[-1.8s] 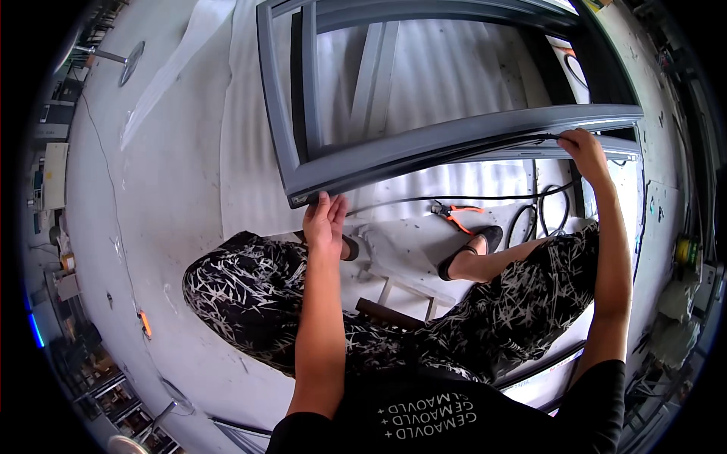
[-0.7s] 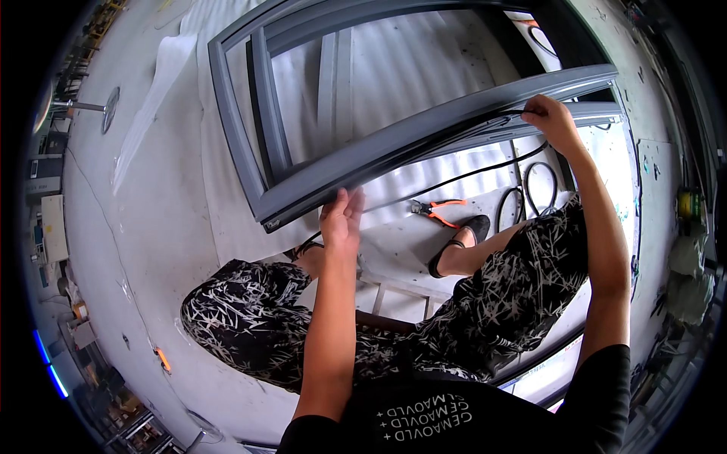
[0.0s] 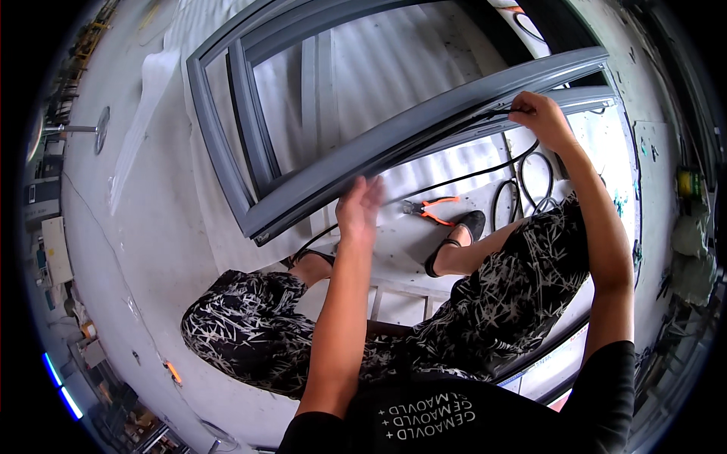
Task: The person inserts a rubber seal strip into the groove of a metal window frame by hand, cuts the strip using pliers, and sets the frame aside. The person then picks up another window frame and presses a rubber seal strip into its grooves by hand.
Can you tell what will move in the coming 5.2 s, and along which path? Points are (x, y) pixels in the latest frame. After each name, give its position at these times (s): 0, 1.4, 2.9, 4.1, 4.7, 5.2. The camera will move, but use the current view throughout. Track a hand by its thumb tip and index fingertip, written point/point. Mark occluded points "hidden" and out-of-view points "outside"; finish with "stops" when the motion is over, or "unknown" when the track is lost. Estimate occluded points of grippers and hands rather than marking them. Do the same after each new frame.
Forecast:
grey metal window frame: (381, 82) (381, 82) (381, 82) (387, 51) (370, 39) (381, 49)
black rubber seal strip: (486, 116) (486, 120) (479, 112) (444, 135) (384, 158) (515, 183)
left hand: (359, 177)/(362, 175) (387, 161)/(393, 161) (371, 164)/(373, 163) (258, 210)/(250, 190) (225, 155)/(222, 157) (271, 174)/(282, 175)
right hand: (513, 116)/(516, 110) (506, 121)/(510, 115) (499, 116)/(505, 109) (459, 131)/(471, 126) (369, 133)/(367, 124) (546, 203)/(544, 174)

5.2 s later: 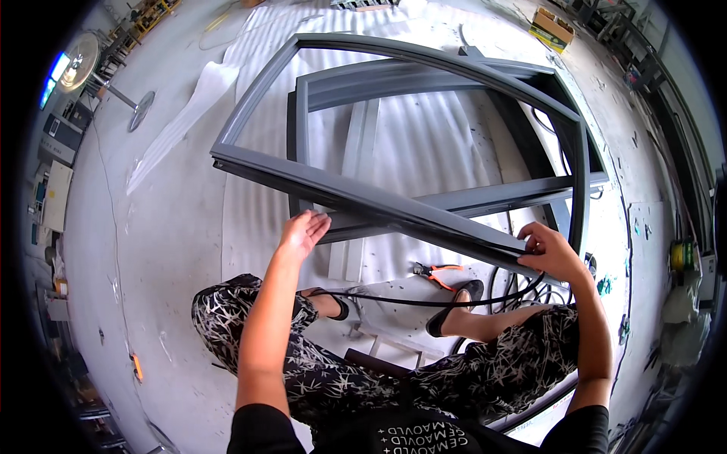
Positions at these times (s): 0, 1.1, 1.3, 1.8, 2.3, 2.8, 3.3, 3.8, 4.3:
grey metal window frame: (415, 131) (419, 134) (421, 136) (432, 140) (431, 139) (427, 139) (427, 142) (425, 143) (418, 141)
black rubber seal strip: (500, 246) (501, 249) (501, 251) (507, 248) (502, 251) (502, 232) (507, 248) (505, 262) (506, 258)
left hand: (309, 211)/(316, 215) (308, 197)/(313, 202) (311, 197)/(315, 203) (337, 209)/(337, 213) (370, 224)/(368, 222) (376, 226)/(381, 223) (385, 236)/(387, 229) (323, 216)/(334, 224) (313, 215)/(333, 225)
right hand: (523, 262)/(523, 240) (529, 262)/(530, 254) (530, 263)/(531, 255) (533, 261)/(532, 252) (529, 265)/(528, 254) (528, 241)/(531, 234) (533, 257)/(535, 249) (532, 267)/(533, 261) (531, 263)/(532, 257)

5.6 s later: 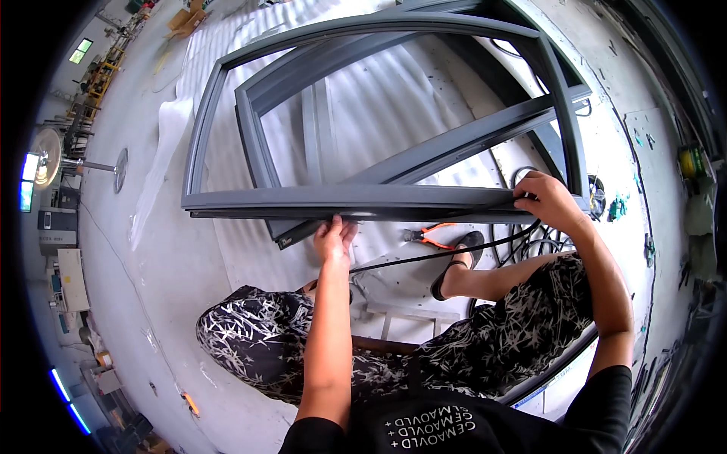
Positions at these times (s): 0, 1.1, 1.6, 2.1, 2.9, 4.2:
grey metal window frame: (381, 113) (404, 116) (393, 116) (389, 118) (388, 118) (414, 122)
black rubber seal strip: (491, 205) (491, 212) (493, 208) (493, 207) (495, 209) (485, 221)
left hand: (338, 213)/(339, 213) (386, 218)/(386, 218) (366, 216)/(365, 217) (367, 221)/(365, 219) (301, 209)/(318, 214) (429, 214)/(427, 213)
right hand: (521, 206)/(521, 198) (519, 219)/(517, 209) (522, 214)/(520, 205) (522, 207)/(519, 199) (523, 209)/(522, 201) (507, 233)/(508, 224)

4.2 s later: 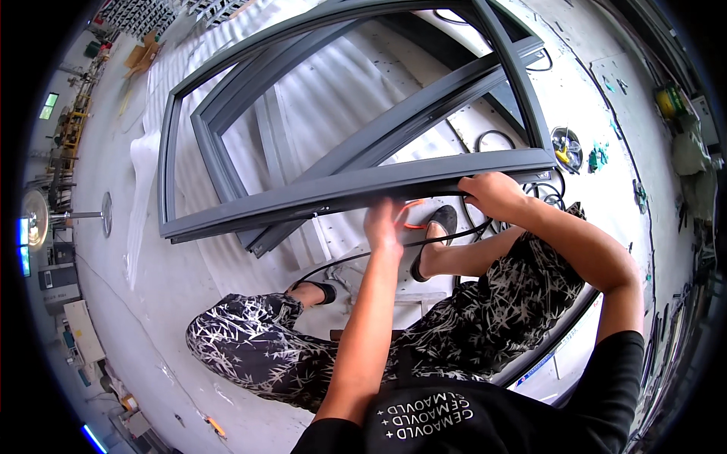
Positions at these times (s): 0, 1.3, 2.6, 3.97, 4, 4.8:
grey metal window frame: (346, 108) (321, 106) (250, 141) (210, 212) (210, 212) (221, 181)
black rubber seal strip: (445, 193) (452, 182) (379, 278) (318, 279) (337, 278) (378, 259)
left hand: (387, 196)/(386, 196) (329, 206)/(325, 205) (384, 286)/(383, 283) (188, 239)/(208, 245) (215, 242)/(240, 253) (354, 276)/(353, 267)
right hand: (470, 201)/(470, 192) (478, 181)/(477, 152) (326, 258)/(309, 243) (440, 284)/(431, 261) (486, 260)/(473, 235) (392, 274)/(385, 255)

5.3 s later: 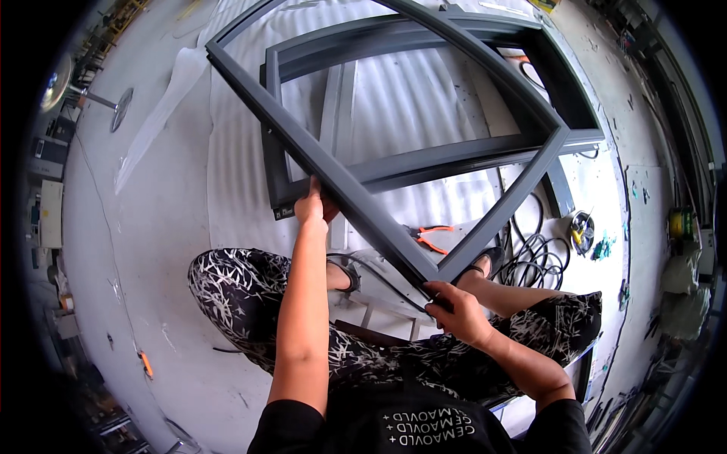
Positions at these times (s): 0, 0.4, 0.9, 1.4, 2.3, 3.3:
grey metal window frame: (395, 116) (401, 116) (410, 119) (415, 127) (418, 133) (426, 141)
left hand: (313, 176)/(327, 187) (317, 185)/(327, 190) (323, 191)/(329, 195) (334, 205)/(334, 201) (359, 230)/(361, 232) (396, 262)/(395, 266)
right hand: (429, 312)/(428, 292) (429, 312)/(429, 287) (433, 320)/(435, 304) stops

